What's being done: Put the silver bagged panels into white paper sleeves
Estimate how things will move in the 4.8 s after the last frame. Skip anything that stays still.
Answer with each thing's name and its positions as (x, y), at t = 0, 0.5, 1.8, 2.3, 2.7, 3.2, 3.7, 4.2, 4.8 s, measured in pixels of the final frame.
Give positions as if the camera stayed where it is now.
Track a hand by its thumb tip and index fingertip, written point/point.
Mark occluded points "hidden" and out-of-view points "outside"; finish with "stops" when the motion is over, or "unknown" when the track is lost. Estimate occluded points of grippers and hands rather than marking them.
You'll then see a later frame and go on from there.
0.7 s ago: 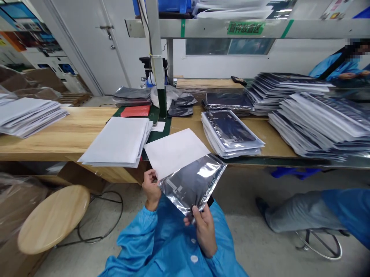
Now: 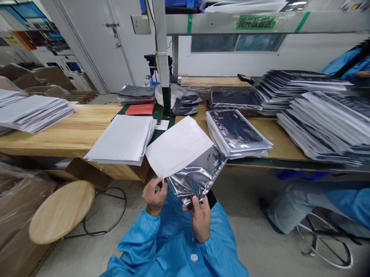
white paper sleeve: (178, 146) (176, 142) (182, 135) (188, 149) (187, 153) (186, 156) (120, 128) (119, 137) (119, 137)
left hand: (162, 179)/(161, 178) (170, 172)/(166, 165) (168, 147)/(163, 144) (177, 157)/(176, 155) (173, 164)/(180, 168) (182, 173)/(181, 169) (125, 142)/(128, 144) (160, 154)/(162, 163) (175, 144)/(173, 151)
right hand: (193, 195)/(193, 191) (184, 187)/(184, 181) (206, 144)/(208, 146) (199, 158)/(195, 158) (196, 161)/(194, 165) (195, 167)/(194, 172) (194, 183)/(193, 187) (211, 175)/(209, 177) (268, 138)/(264, 140)

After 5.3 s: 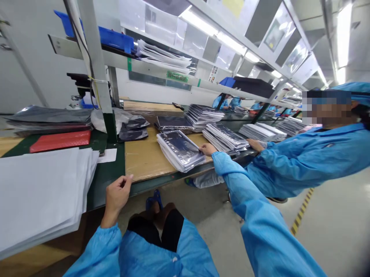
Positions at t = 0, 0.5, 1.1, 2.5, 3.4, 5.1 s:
silver bagged panel: (180, 146) (180, 145) (192, 156) (182, 184) (169, 219) (149, 184)
white paper sleeve: hidden hidden (170, 143) (147, 149) (147, 162) hidden
left hand: (132, 176)/(131, 185) (134, 179)/(133, 187) (134, 178)/(131, 184) (131, 175)/(139, 167) (137, 182)/(141, 179) unknown
right hand: (198, 148)/(200, 152) (196, 141)/(199, 146) (206, 174)/(199, 173) (194, 208)/(186, 196) (187, 239)/(181, 229) (148, 217)/(147, 202)

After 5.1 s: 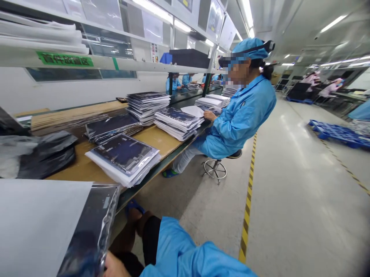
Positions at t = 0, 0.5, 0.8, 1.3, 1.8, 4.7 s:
white paper sleeve: hidden (20, 213) (15, 227) (48, 214) (72, 200) outside
right hand: outside/(82, 262) (77, 189)/(90, 166) (93, 183)/(91, 182) (101, 184)/(97, 178) (99, 185)/(98, 182) (147, 144)/(148, 146)

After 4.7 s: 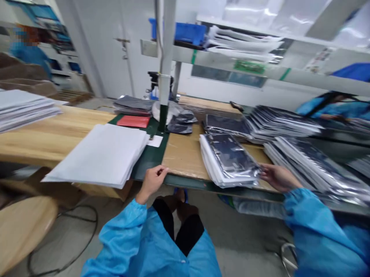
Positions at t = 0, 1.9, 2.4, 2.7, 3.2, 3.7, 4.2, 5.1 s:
silver bagged panel: (230, 155) (213, 215) (211, 220) (209, 222) (211, 226) (210, 213) (189, 226) (180, 214)
white paper sleeve: hidden (225, 153) (226, 154) (225, 154) (223, 140) (200, 153) (178, 166) (171, 164)
left hand: (168, 169)/(168, 174) (216, 136)/(209, 137) (211, 138)/(209, 139) (211, 138)/(209, 137) (201, 128)/(197, 119) unknown
right hand: (259, 164)/(262, 168) outside/(227, 247) outside/(223, 247) outside/(222, 250) outside/(220, 246) (216, 262)/(210, 236) outside/(195, 253) (189, 250)/(182, 237)

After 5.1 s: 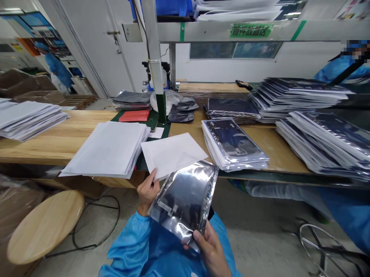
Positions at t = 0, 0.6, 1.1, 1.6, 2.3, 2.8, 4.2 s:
silver bagged panel: (185, 199) (190, 176) (182, 172) (176, 155) (175, 158) (170, 166) hidden
white paper sleeve: (172, 153) (172, 158) (166, 140) (167, 132) (171, 132) (172, 139) (178, 157)
left hand: (154, 178)/(155, 170) (164, 194)/(162, 191) (156, 168)/(156, 166) (151, 148)/(149, 146) (155, 147)/(149, 146) (159, 159)/(154, 155) (159, 178)/(164, 186)
right hand: (194, 229)/(188, 218) (180, 202)/(182, 195) (182, 189)/(181, 190) (211, 134)/(210, 128) (209, 137)/(207, 134) (202, 145)/(205, 136) (201, 178)/(197, 179)

